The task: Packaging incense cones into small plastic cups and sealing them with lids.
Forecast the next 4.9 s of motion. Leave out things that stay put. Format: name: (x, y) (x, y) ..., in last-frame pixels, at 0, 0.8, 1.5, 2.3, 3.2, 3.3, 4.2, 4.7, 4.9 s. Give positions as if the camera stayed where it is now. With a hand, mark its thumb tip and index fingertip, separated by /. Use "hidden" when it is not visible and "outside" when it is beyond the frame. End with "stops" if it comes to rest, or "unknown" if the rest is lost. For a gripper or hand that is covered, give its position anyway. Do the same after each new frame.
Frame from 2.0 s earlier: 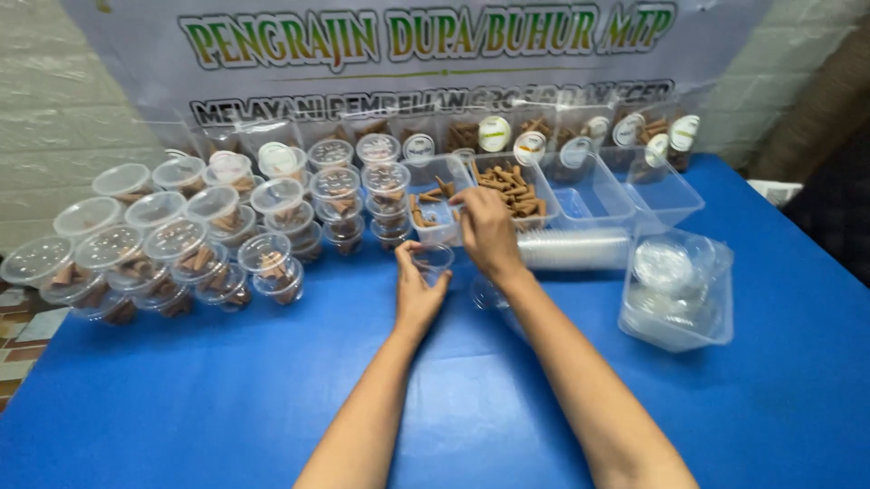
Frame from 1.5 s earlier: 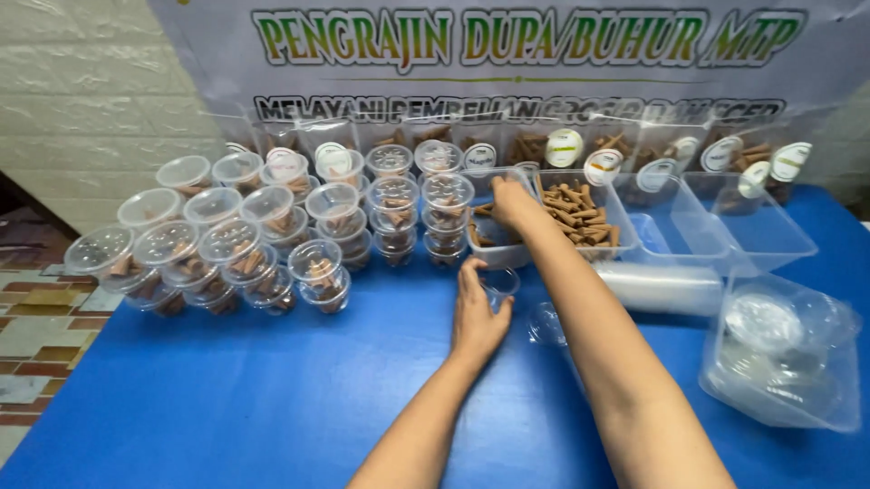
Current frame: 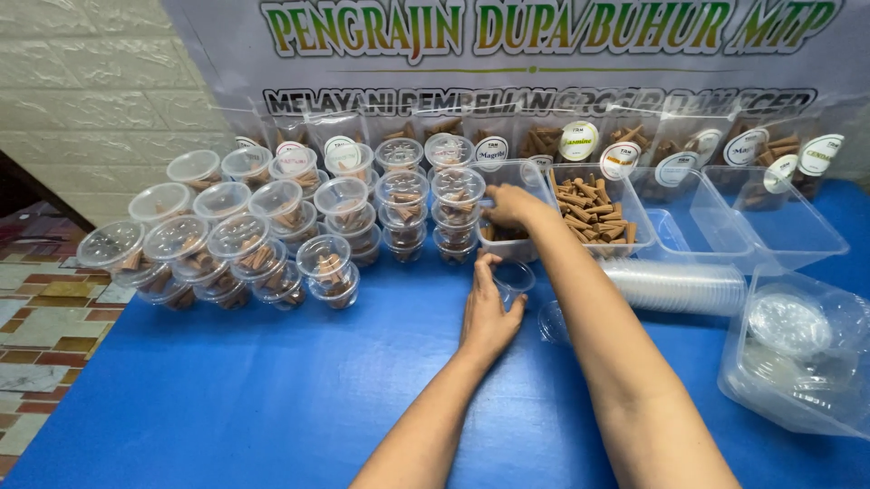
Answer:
small clear plastic cup: (511, 283) (510, 280) (502, 277) (475, 288) (481, 279) (480, 279) (489, 280) (489, 278) (483, 275)
small bunch of brown incense cones: hidden hidden (506, 226) (473, 277) (478, 281) (479, 281) (487, 283) (487, 282) (482, 278)
left hand: (523, 297)/(501, 259) (524, 299)/(499, 259) (517, 294)/(489, 258) (506, 298)/(462, 261) (505, 298)/(466, 257) (506, 298)/(467, 257) (512, 300)/(470, 252) (510, 300)/(467, 251) (507, 295)/(465, 250)
right hand: (478, 211)/(484, 198) (502, 244)/(497, 238) (513, 231)/(504, 225) (474, 271)/(475, 262) (482, 219)/(490, 240) (481, 219)/(489, 237) (479, 208)/(489, 230) (498, 208)/(506, 213) (511, 233)/(510, 217)

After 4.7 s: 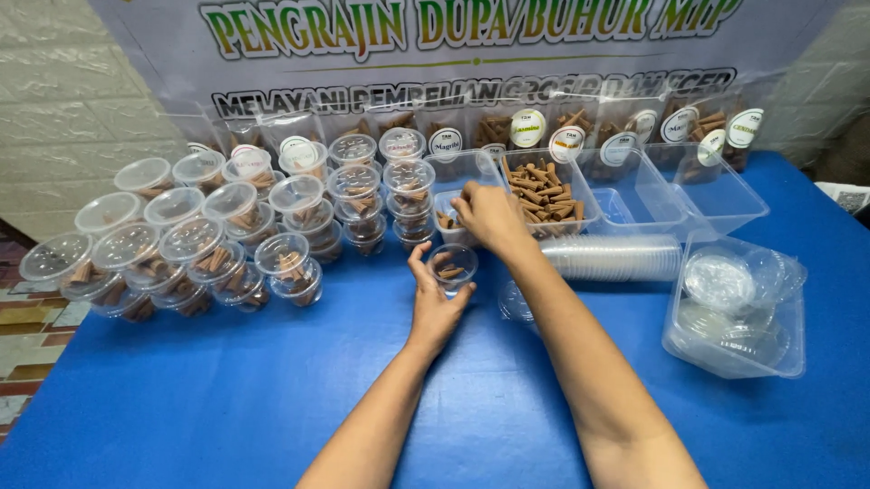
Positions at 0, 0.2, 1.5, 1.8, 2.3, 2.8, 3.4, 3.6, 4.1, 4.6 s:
right hand: (455, 199)/(465, 204) (468, 221)/(466, 207) (439, 212)/(460, 228) (436, 214)/(458, 228) (462, 214)/(463, 214) (434, 263)/(440, 263) (460, 203)/(466, 210) (451, 206)/(465, 224) (440, 213)/(456, 230) (441, 214)/(460, 236)

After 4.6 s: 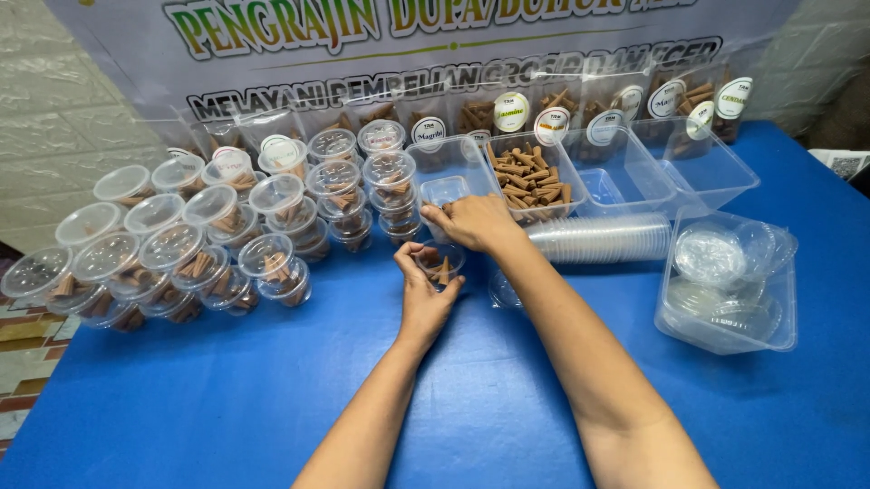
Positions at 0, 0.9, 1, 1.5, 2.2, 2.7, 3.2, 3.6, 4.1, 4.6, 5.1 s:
small clear plastic cup: (440, 265) (440, 263) (440, 263) (435, 270) (435, 269) (438, 268) (437, 287) (430, 281) (438, 283) stops
round clear plastic lid: (503, 289) (503, 289) (503, 289) (503, 289) (503, 289) (503, 289) (494, 312) (472, 273) (443, 295) (441, 286) (451, 283)
left hand: (462, 279)/(424, 249) (461, 277)/(422, 247) (460, 278)/(422, 247) (461, 275)/(423, 246) (460, 277)/(420, 246) (462, 282)/(417, 250) (462, 303)/(416, 268) (452, 296)/(409, 261) (452, 301)/(424, 251) (463, 293)/(427, 253) (460, 292)/(427, 250)
right hand: (427, 206)/(449, 227) (446, 207)/(449, 204) (457, 205)/(452, 198) (433, 258)/(430, 254) (437, 249)/(438, 244) (498, 283)/(491, 261) (482, 302)/(483, 277) (459, 271)/(466, 242) (441, 290)/(433, 254) (457, 269)/(440, 251) (471, 258)/(448, 248)

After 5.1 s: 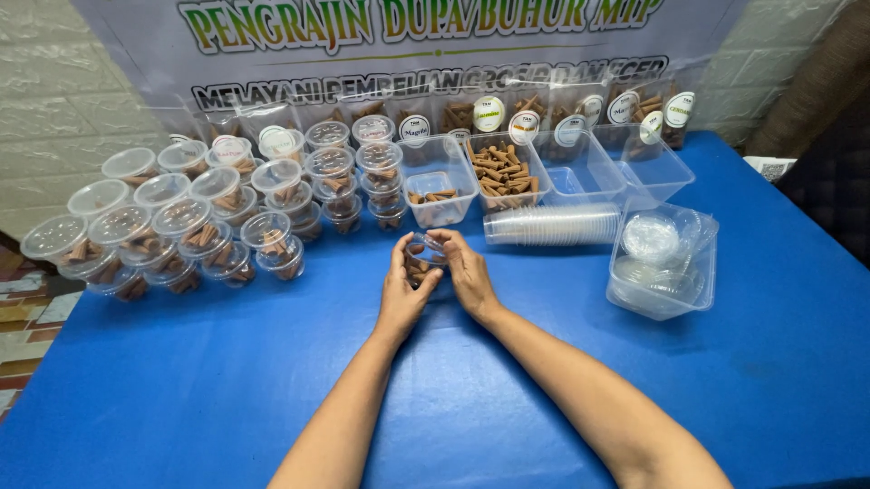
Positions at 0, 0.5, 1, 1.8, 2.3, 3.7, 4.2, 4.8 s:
round clear plastic lid: (430, 247) (438, 245) (414, 256) (411, 257) (426, 253) (429, 258) stops
left hand: (439, 272)/(410, 234) (445, 276)/(416, 237) (433, 275)/(395, 231) (402, 256)/(393, 247) (416, 254)/(402, 238) (412, 254)/(407, 241) (407, 251)/(414, 247) (402, 253)/(413, 243)
right hand: (449, 237)/(429, 231) (451, 235)/(441, 232) (421, 271)/(408, 249) (430, 253)/(423, 227) (428, 251)/(431, 234) (440, 245)/(442, 238) (431, 252)/(436, 244) (433, 252)/(440, 242)

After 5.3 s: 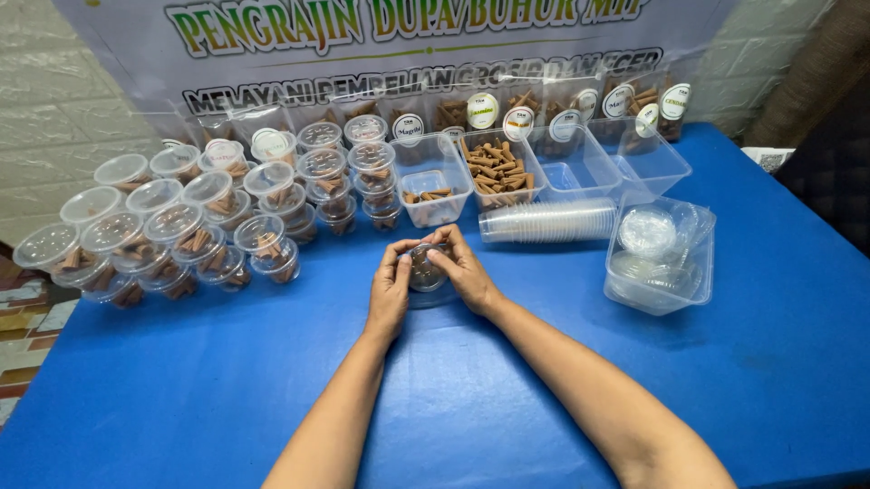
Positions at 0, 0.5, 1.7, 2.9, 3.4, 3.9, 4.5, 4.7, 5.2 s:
left hand: (404, 255)/(414, 242) (404, 255)/(413, 246) (421, 265)/(413, 246) (412, 257)/(420, 249) (413, 258)/(414, 239) (419, 262)/(413, 237) (416, 262)/(414, 246) stops

